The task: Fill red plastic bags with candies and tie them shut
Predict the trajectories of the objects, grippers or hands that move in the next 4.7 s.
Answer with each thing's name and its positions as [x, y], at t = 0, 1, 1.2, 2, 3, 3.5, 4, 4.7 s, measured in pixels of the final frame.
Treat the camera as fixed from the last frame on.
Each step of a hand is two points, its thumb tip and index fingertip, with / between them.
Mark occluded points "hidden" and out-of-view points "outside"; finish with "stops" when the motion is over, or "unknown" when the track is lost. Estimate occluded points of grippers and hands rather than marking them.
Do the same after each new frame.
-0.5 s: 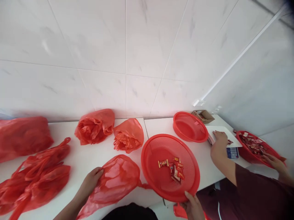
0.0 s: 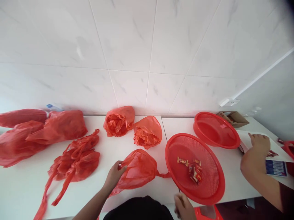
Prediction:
red plastic bag: [137, 170] [142, 168] [141, 166] [143, 168] [144, 167] [143, 168] [143, 169] [139, 170]
handful of wrapped candies: [194, 170] [190, 165] [189, 164] [179, 158] [136, 168] stops
few small red wrapped candies: [198, 164] [198, 164] [198, 164] [198, 164] hidden [183, 151] [178, 152] [123, 168]
left hand: [126, 165]/[125, 165] [129, 159]/[126, 155] [128, 171]/[122, 164] [131, 173]/[128, 170] [133, 176]/[130, 172] [133, 175]/[130, 172] [131, 178]/[128, 173] [127, 176]/[125, 172]

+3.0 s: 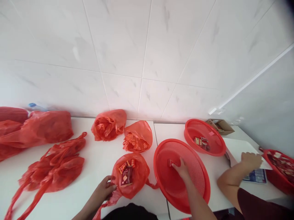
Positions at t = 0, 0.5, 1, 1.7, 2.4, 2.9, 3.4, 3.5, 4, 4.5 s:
red plastic bag: [130, 175] [130, 176] [130, 177] [127, 178] [120, 174] [115, 189] [116, 181] [117, 179] [115, 185] [119, 181]
few small red wrapped candies: hidden [171, 159] [166, 159] [103, 177] [103, 177] [103, 177] hidden hidden hidden hidden
left hand: [119, 185]/[116, 181] [118, 185]/[116, 180] [115, 187]/[114, 182] [112, 186]/[111, 180] [92, 162]/[95, 163] [63, 200]/[64, 194] [105, 181]/[107, 169] [102, 170]/[106, 170] [105, 174]/[106, 172] [108, 173]/[108, 173]

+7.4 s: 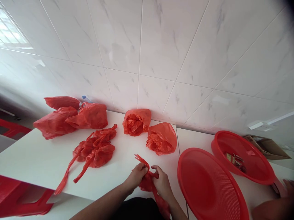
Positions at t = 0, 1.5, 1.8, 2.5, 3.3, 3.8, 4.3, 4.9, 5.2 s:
red plastic bag: [148, 181] [135, 183] [101, 148] [94, 141] stops
red plastic bag: hidden hidden hidden [160, 143] [183, 146] [167, 172] [153, 163] [154, 169] [153, 164]
left hand: [149, 168]/[148, 171] [136, 187]/[141, 177] [104, 156]/[108, 147] [123, 160]/[125, 151] unknown

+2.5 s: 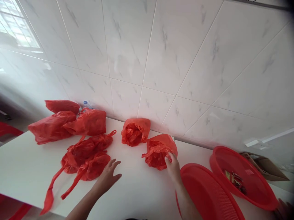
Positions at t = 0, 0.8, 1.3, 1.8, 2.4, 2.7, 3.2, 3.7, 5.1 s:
red plastic bag: [158, 156] [183, 162] [166, 190] [151, 179] [152, 186] [150, 179] [143, 191] [146, 170] [151, 192]
right hand: [166, 157]/[166, 152] [210, 169]/[205, 160] [186, 182]/[181, 183] [168, 173]/[168, 168] [159, 189]/[159, 193] [172, 183]/[170, 182] [163, 197]/[161, 193] [166, 203]/[160, 200] [158, 201]/[155, 204]

